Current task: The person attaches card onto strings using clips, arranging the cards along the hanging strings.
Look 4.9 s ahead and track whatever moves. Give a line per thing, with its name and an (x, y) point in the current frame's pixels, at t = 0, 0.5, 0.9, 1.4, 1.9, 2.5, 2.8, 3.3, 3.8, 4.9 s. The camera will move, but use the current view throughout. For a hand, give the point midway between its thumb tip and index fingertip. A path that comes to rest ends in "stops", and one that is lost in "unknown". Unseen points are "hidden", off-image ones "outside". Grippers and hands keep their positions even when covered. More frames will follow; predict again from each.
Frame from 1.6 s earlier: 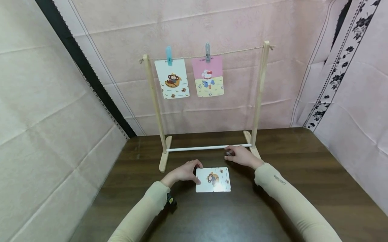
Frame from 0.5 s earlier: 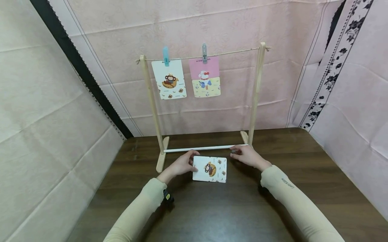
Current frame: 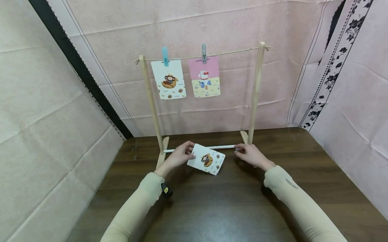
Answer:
white monkey card: (207, 159) (206, 154) (209, 155) (212, 155) (215, 156) (217, 155) (219, 158) (222, 159) (223, 157) (229, 119)
grey clothespin clip: (238, 149) (241, 149) (242, 151) (245, 151) (245, 151) (247, 152) (247, 153) (248, 154) (250, 153) (269, 141)
left hand: (195, 152) (197, 147) (202, 148) (204, 150) (209, 154) (210, 153) (213, 154) (216, 160) (218, 156) (223, 119)
right hand: (233, 150) (236, 150) (237, 151) (241, 152) (241, 152) (242, 152) (243, 152) (245, 151) (248, 149) (266, 137)

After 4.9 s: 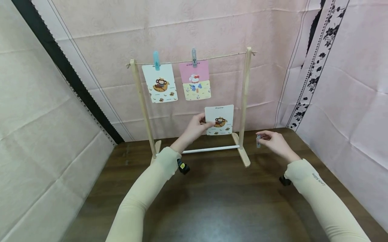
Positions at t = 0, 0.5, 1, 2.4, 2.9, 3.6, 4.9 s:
white monkey card: (219, 120) (220, 97) (221, 89) (226, 78) stops
grey clothespin clip: (258, 141) (261, 140) (260, 138) (271, 123) (272, 116) (274, 83) (270, 39)
left hand: (214, 120) (214, 98) (214, 88) (220, 77) stops
right hand: (255, 137) (258, 135) (258, 133) (269, 118) (270, 111) (271, 78) (270, 32)

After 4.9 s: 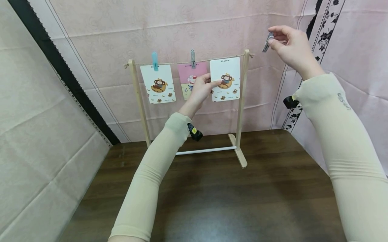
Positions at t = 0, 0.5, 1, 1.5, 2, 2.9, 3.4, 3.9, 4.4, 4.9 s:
grey clothespin clip: (267, 42) (263, 35) (255, 30) (246, 32) (242, 35) (232, 41) (228, 44) (226, 50) (226, 53) (227, 53)
right hand: (267, 35) (263, 28) (255, 22) (246, 24) (241, 27) (230, 33) (226, 37) (224, 43) (224, 45) (225, 46)

